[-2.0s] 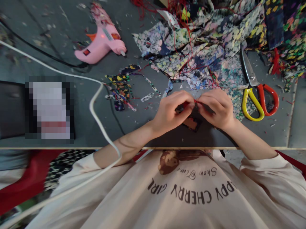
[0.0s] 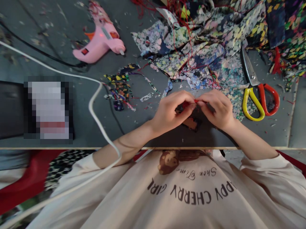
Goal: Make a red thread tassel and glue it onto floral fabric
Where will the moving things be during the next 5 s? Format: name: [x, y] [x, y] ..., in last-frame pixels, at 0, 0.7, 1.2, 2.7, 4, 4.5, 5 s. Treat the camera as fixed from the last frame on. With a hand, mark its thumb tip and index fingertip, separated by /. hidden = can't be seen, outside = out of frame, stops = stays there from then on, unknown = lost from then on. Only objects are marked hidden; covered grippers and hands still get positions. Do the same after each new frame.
left hand: [194, 104]/[193, 108] [191, 104]/[192, 105] [193, 107]/[195, 109] [195, 106]/[195, 109] [201, 107]/[196, 105] [200, 107]/[194, 105] [196, 106]/[195, 104]
right hand: [198, 103]/[196, 102] [198, 103]/[194, 102] [198, 103]/[196, 103] [199, 103]/[196, 103] [200, 108]/[197, 109] stops

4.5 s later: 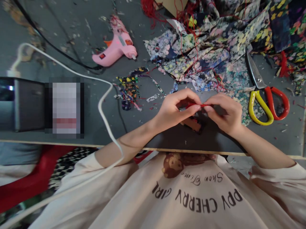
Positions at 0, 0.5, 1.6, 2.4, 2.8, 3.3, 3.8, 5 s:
left hand: [204, 107]/[198, 106] [201, 107]/[200, 105] [206, 112]/[202, 97] [201, 103]/[196, 105] [202, 100]/[198, 103] [200, 104]/[199, 105] [201, 107]/[199, 109] [203, 105]/[201, 106]

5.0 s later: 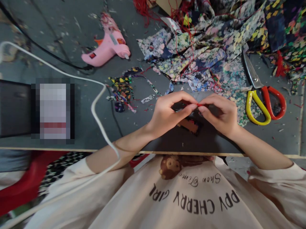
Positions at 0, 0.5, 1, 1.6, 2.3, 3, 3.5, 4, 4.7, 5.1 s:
red thread tassel: [197, 105] [197, 105] [195, 107] [196, 106] [194, 110] [193, 109] [193, 104] [190, 108] stops
right hand: [199, 107]/[197, 109] [199, 108]/[196, 110] [198, 108]/[197, 112] [197, 107]/[195, 108] [197, 110]/[196, 113] [197, 111]/[198, 116] [199, 104]/[200, 109] [198, 105]/[197, 109] stops

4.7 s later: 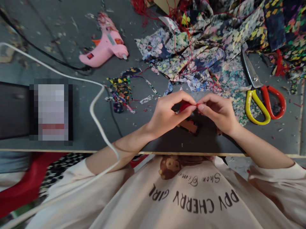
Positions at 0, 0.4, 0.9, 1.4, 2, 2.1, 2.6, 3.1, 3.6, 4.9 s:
red thread tassel: [187, 107] [187, 107] [187, 107] [188, 109] [188, 109] [188, 107] [191, 105] [194, 107] stops
left hand: [198, 107]/[194, 107] [198, 107]/[194, 108] [199, 108]/[194, 108] [196, 107]/[194, 110] [201, 112]/[197, 100] [198, 109]/[195, 104] [198, 105]/[194, 106] [197, 106]/[195, 104] [196, 107]/[194, 110] [196, 107]/[196, 107]

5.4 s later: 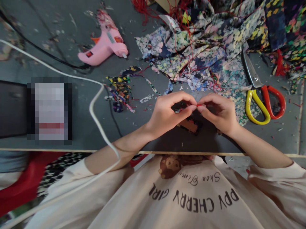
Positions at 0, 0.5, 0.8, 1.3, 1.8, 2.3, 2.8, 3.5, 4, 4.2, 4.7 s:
red thread tassel: [197, 105] [196, 106] [194, 108] [191, 110] [195, 106] [195, 105] [192, 105] [194, 104] [190, 107] [198, 103] [197, 104]
left hand: [197, 106]/[196, 107] [198, 106]/[196, 105] [196, 101]/[192, 107] [200, 108]/[193, 111] [201, 106]/[196, 107] [197, 104]/[195, 107] [196, 105]/[195, 108] [197, 102]/[196, 104] [146, 66]/[147, 60] [201, 101]/[197, 100] [196, 100]/[194, 105]
right hand: [197, 108]/[195, 109] [196, 108]/[195, 111] [196, 108]/[195, 111] [196, 111]/[198, 117] [198, 107]/[197, 111] [197, 107]/[194, 110] [196, 106]/[195, 109] [198, 104]/[196, 107] [201, 104]/[198, 107] [200, 104]/[198, 108] [199, 105]/[197, 110]

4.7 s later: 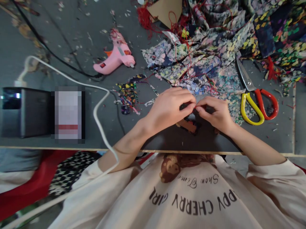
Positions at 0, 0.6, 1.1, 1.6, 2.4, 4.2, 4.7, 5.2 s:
pink hot glue gun: [117, 56] [117, 56] [117, 56] [117, 56] [117, 56] [164, 105] stops
left hand: [194, 103]/[193, 108] [197, 105]/[197, 107] [195, 103]/[196, 105] [196, 104]/[197, 106] [198, 103]/[197, 103] [173, 110]/[168, 107] unknown
right hand: [197, 107]/[195, 112] [199, 105]/[198, 109] [197, 105]/[195, 105] [197, 105]/[198, 107] [198, 105]/[198, 107] [199, 98]/[200, 101] stops

